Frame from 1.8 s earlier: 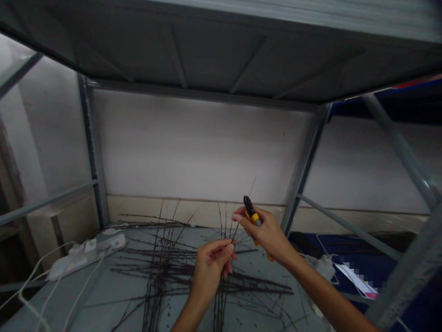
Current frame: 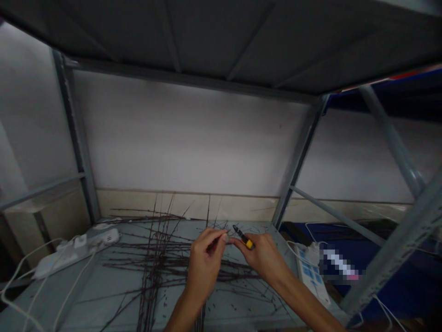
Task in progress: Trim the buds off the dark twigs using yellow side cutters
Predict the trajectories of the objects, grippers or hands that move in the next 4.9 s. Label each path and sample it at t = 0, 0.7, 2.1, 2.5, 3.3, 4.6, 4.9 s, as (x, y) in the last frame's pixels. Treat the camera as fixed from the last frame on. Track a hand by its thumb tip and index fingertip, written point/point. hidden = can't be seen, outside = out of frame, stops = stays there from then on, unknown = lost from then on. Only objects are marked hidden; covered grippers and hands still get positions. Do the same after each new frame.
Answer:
yellow side cutters: (247, 242) (225, 224) (234, 222) (229, 235) (263, 220) (257, 215) (243, 215)
small bunch of thin dark twigs: (207, 258) (214, 257) (212, 246) (216, 234) (216, 253) (209, 257) (207, 254)
left hand: (225, 236)/(230, 236) (192, 230)/(192, 224) (209, 213)/(212, 219) (228, 206)/(214, 214) (241, 226)/(240, 228) (235, 228)/(234, 232) (212, 218)/(211, 220)
right hand: (232, 237)/(241, 251) (211, 227)/(217, 226) (222, 217)/(223, 216) (217, 231)/(216, 233) (261, 225)/(264, 221) (246, 212)/(253, 221) (230, 212)/(235, 227)

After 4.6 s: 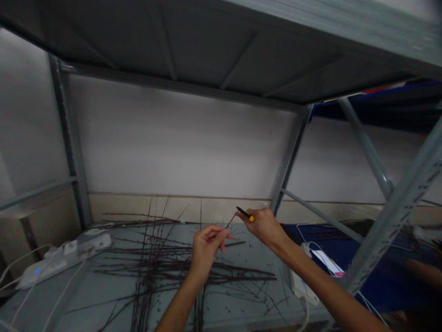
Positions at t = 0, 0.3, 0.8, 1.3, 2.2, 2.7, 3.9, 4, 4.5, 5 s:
yellow side cutters: (249, 217) (236, 217) (209, 213) (223, 219) (248, 210) (247, 212) (225, 224) (232, 221) (239, 220) (229, 236)
small bunch of thin dark twigs: (203, 258) (201, 255) (200, 251) (198, 247) (212, 251) (211, 252) (195, 259) (195, 259) (215, 250) (210, 245)
left hand: (228, 230)/(227, 234) (206, 221)/(205, 222) (192, 225)/(191, 223) (187, 210)/(189, 222) (219, 225)/(205, 236) (218, 227)/(204, 238) (176, 228)/(161, 244) (172, 231)/(157, 244) (203, 208)/(197, 205) (218, 213)/(216, 216)
right hand: (238, 214)/(245, 223) (224, 215)/(229, 230) (204, 218)/(212, 210) (210, 216)/(212, 226) (237, 211)/(241, 211) (236, 211)/(243, 217) (221, 231)/(230, 219) (227, 229)/(236, 217) (226, 218)/(228, 223) (212, 232)/(216, 238)

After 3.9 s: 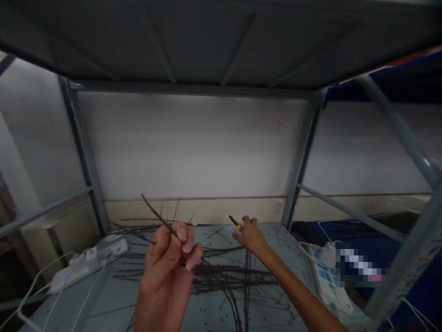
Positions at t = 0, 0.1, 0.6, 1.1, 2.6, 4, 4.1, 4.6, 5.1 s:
yellow side cutters: (238, 226) (245, 222) (252, 221) (243, 239) (248, 227) (263, 207) (263, 208) (268, 216) (266, 214)
small bunch of thin dark twigs: (204, 271) (203, 271) (228, 256) (223, 251) (223, 259) (226, 257) (226, 258) (219, 258) (219, 257)
left hand: (181, 237)/(168, 254) (177, 241)/(163, 255) (210, 213)/(205, 209) (228, 216)/(226, 219) (239, 229)/(236, 232) (241, 235)/(241, 238) (239, 231)/(240, 235) (236, 230)/(236, 235) (235, 231)/(235, 238)
right hand: (234, 233)/(242, 220) (241, 230)/(249, 218) (238, 220)/(240, 226) (224, 237)/(229, 242) (253, 230)/(253, 226) (244, 208)/(246, 211) (245, 209)/(246, 213) (258, 219)/(262, 219) (254, 216)/(263, 219)

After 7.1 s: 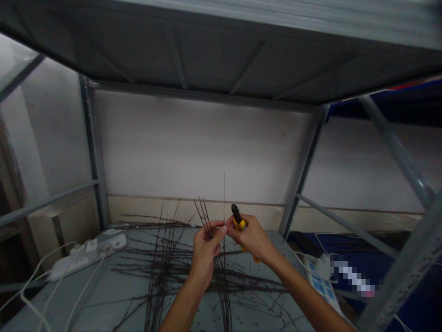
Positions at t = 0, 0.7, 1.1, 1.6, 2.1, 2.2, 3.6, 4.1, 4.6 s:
yellow side cutters: (240, 222) (256, 234) (253, 234) (261, 246) (248, 246) (247, 246) hidden hidden outside
small bunch of thin dark twigs: (217, 254) (218, 259) (218, 262) (215, 262) (207, 258) (206, 259) hidden hidden hidden
left hand: (225, 228)/(222, 226) (237, 235)/(235, 235) (239, 236)/(238, 236) (246, 241)/(248, 241) (232, 238)/(236, 235) (231, 237)/(234, 234) outside (196, 291)/(201, 282) (201, 292)/(206, 287)
right hand: (225, 228)/(228, 229) (250, 237)/(253, 237) (244, 233)/(250, 240) (248, 239)/(258, 259) (235, 250)/(244, 265) (234, 251)/(243, 266) unknown

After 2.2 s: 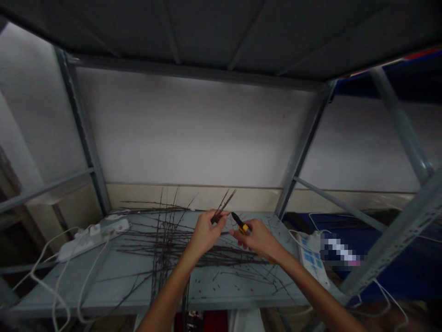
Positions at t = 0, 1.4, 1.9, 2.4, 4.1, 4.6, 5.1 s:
yellow side cutters: (244, 226) hidden hidden (287, 314) hidden hidden (261, 307)
bundle of straight dark twigs: (162, 250) (162, 250) (162, 250) (162, 250) (131, 265) (162, 232) (160, 224)
large bunch of branching dark twigs: (180, 249) (180, 249) (180, 249) (180, 249) hidden hidden (227, 207)
left hand: (229, 218)/(232, 215) outside (196, 266)/(201, 258) (201, 266)/(206, 262) (138, 277)/(124, 271) (145, 220)/(141, 221) (222, 274)/(206, 251)

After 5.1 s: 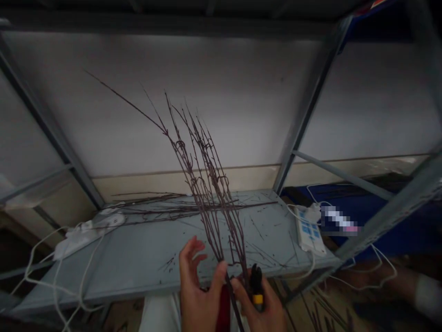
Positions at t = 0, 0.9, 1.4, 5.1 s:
yellow side cutters: (257, 293) outside outside hidden
large bunch of branching dark twigs: (211, 196) (199, 222) (206, 225) (204, 218)
left hand: (214, 265)/(196, 242) (230, 315)/(226, 300) outside/(234, 313) (220, 244)/(214, 239)
right hand: (239, 282)/(240, 280) outside/(230, 304) outside/(242, 327) unknown

